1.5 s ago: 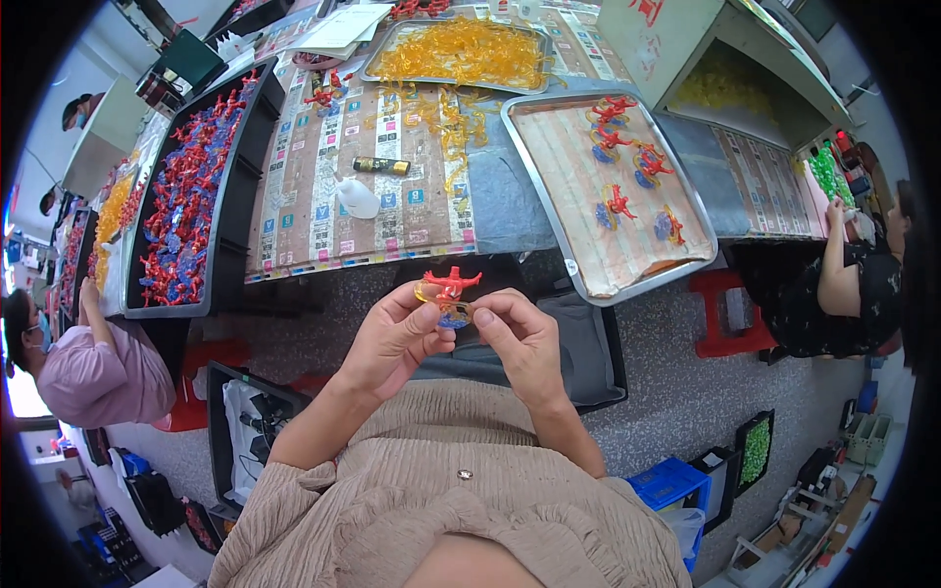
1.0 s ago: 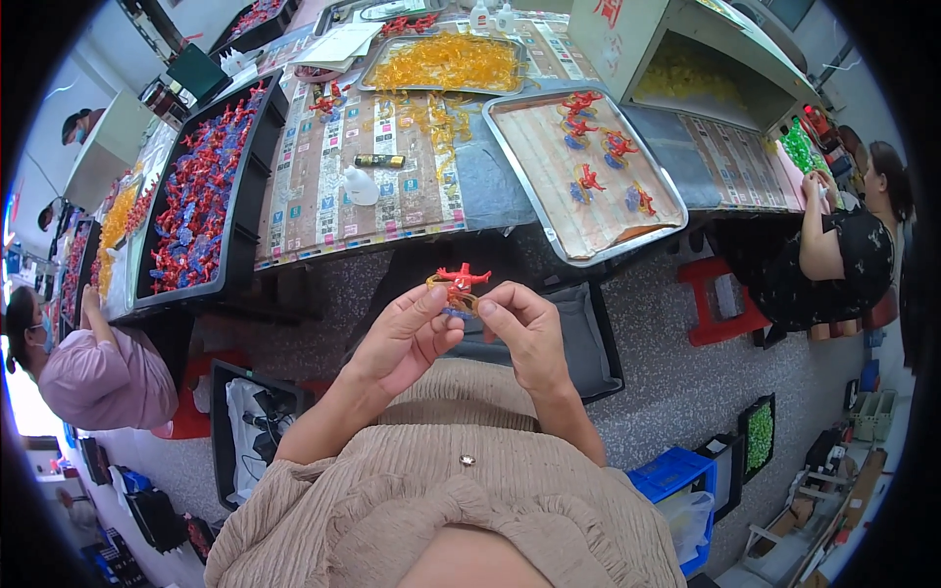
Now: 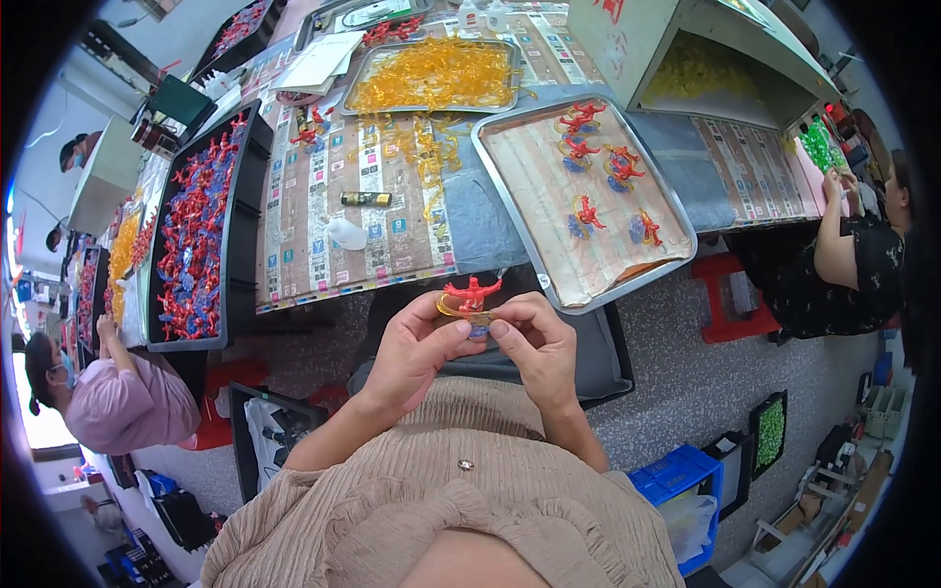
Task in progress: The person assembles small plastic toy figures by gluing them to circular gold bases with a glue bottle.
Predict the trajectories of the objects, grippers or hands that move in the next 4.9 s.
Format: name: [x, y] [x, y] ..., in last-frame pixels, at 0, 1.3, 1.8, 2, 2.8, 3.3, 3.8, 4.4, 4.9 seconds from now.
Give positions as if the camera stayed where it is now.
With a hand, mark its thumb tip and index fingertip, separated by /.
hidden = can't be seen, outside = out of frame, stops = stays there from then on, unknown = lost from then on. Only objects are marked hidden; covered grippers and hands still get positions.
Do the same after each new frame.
red toy figure with blue base and gold ring: [472, 304] [577, 255] [599, 225] stops
red toy figure with blue base: hidden hidden hidden hidden hidden [239, 271] [304, 257] [322, 249] [343, 262]
white glue bottle: [347, 234] [347, 234] [347, 234] [347, 234] [347, 234] [347, 234] [347, 237] [378, 236] [398, 257]
left hand: [464, 323]/[469, 295] [525, 324]/[531, 301] [422, 329]/[429, 310] [331, 303]/[336, 285] [214, 297]/[211, 274] [234, 286]/[231, 263] [297, 280]/[302, 257] [324, 263]/[327, 248] [332, 274]/[347, 256]
right hand: [493, 327]/[494, 312] [587, 276]/[592, 269] [615, 233]/[617, 224] [613, 253]/[614, 244] [472, 378]/[469, 369] [403, 299]/[397, 286] [362, 249]/[361, 205] [378, 252]/[381, 218] [395, 279]/[401, 225]

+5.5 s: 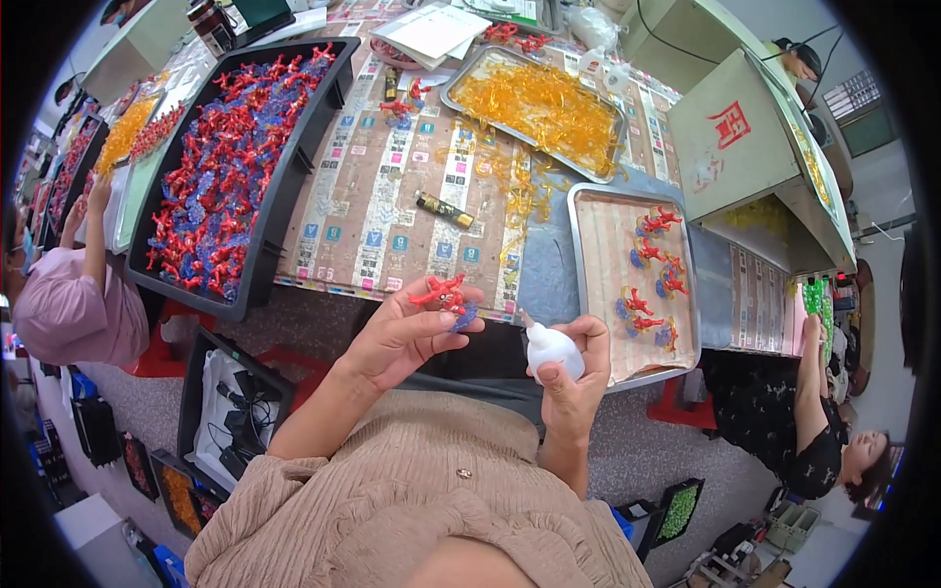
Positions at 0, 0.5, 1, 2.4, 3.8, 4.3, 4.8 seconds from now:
white glue bottle: [553, 353] [558, 347] [561, 348] [546, 352] [545, 354] [533, 355] [538, 360]
left hand: [449, 319]/[459, 282] [451, 313]/[458, 282] [456, 312]/[465, 287] [462, 327]/[447, 289] [465, 325]/[450, 306] [471, 339]/[450, 313] [464, 336]/[441, 307]
right hand: [537, 366]/[572, 326] [534, 359]/[575, 331] [537, 358]/[570, 333] [511, 364]/[550, 337] [508, 369]/[547, 339] [502, 364]/[538, 338] [504, 371]/[545, 345]

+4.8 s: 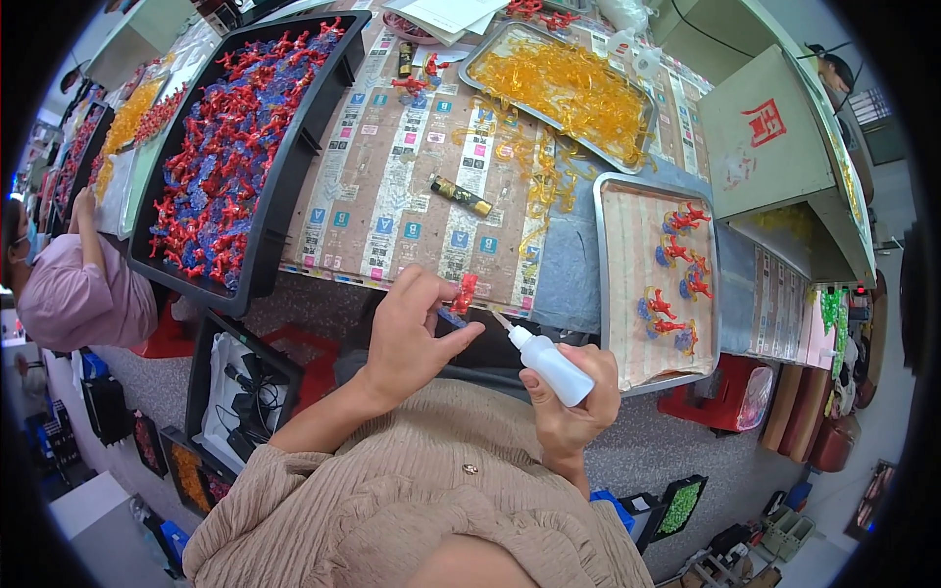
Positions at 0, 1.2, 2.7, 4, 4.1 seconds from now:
red toy figure with blue base: [463, 298] [434, 288] [447, 293] [479, 318] [479, 319]
white glue bottle: [554, 369] [511, 287] [448, 237] stops
left hand: [476, 331]/[452, 301] [436, 316]/[425, 286] [431, 316]/[439, 293] [481, 354]/[479, 317] [482, 354]/[479, 316]
right hand: [517, 375]/[563, 349] [494, 293]/[519, 268] [561, 264]/[560, 257] [509, 342]/[513, 325] [509, 343]/[514, 327]

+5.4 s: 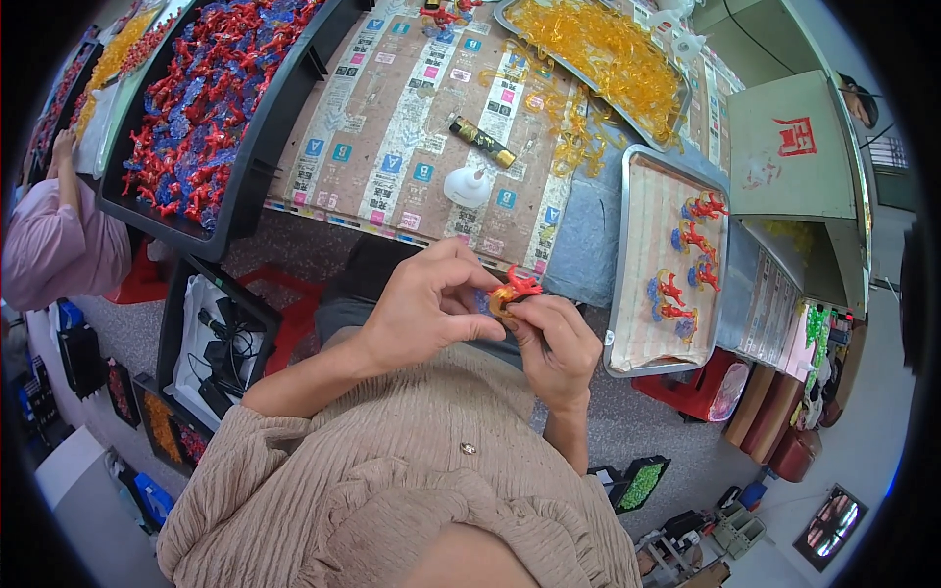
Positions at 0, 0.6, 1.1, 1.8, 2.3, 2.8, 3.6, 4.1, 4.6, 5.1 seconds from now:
red toy figure with blue base: [509, 294] [508, 293] [514, 293] [510, 296] [511, 299] [507, 302] [487, 333] [485, 338] [489, 334] [487, 329]
translucent gold ring piece: [501, 304] [515, 293] [511, 290] [495, 299] [495, 300] [493, 305] [471, 333] [470, 338] [475, 334] [472, 328]
left hand: [498, 329]/[496, 288] [488, 321]/[500, 285] [496, 328]/[504, 294] [498, 322]/[509, 298] [498, 327]/[511, 305] [497, 332]/[505, 312] [477, 352]/[484, 338] [474, 360]/[481, 346] [480, 357]/[486, 341] [478, 352]/[484, 334]
right hand: [513, 318]/[518, 307] [511, 322]/[523, 308] [515, 321]/[525, 308] [509, 326]/[521, 314] [509, 326]/[519, 318] [506, 326]/[516, 321] [489, 356]/[495, 350] [483, 357]/[492, 356] [486, 352]/[497, 351] [483, 347]/[496, 348]

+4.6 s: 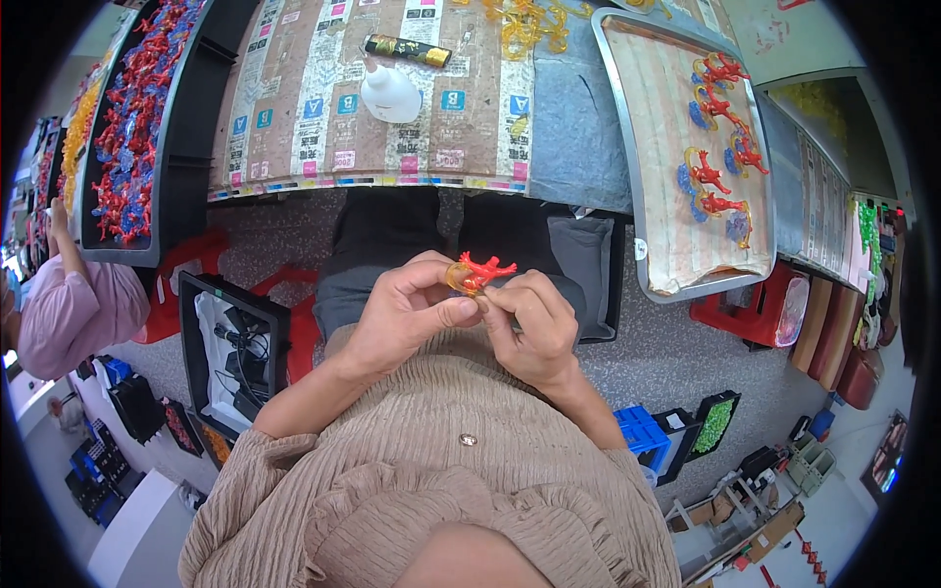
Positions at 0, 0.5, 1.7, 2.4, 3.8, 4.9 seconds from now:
red toy figure with blue base: [481, 275] [476, 269] [474, 274] [477, 256] [495, 245] [512, 254]
left hand: [471, 306]/[479, 285] [468, 299]/[475, 276] [466, 294]/[469, 283] [471, 285]/[465, 260] [470, 278]/[472, 269] [493, 295]/[490, 286]
right hand: [483, 299]/[494, 295] [478, 293]/[492, 290] [474, 298]/[487, 295] [475, 284]/[484, 278] [496, 270]/[503, 281] [525, 274]/[534, 291]

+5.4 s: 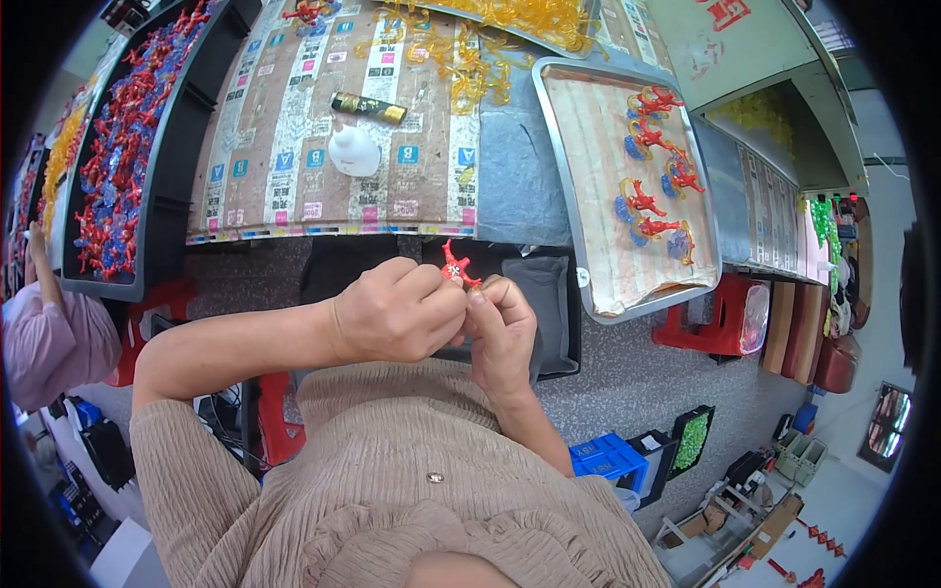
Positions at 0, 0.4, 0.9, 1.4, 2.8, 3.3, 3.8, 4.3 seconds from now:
red toy figure with blue base: [457, 272] [478, 283] [467, 289] [468, 288] [445, 265] [461, 278] [464, 281] [450, 280]
translucent gold ring piece: hidden [466, 295] [461, 307] [460, 305] [429, 260] [447, 277] [448, 282] [432, 283]
left hand: [436, 320]/[434, 312] [433, 325]/[462, 309] [440, 324]/[462, 308] [440, 321]/[459, 307] [440, 286]/[433, 269] [432, 281]/[449, 283] [429, 279]/[449, 283] [437, 302]/[443, 276]
right hand: [473, 295]/[477, 308] [497, 314]/[448, 246] [494, 324]/[427, 275] [490, 324]/[428, 275] [468, 295]/[458, 278] [474, 302]/[473, 300] [472, 297]/[471, 303] [467, 306]/[469, 298]

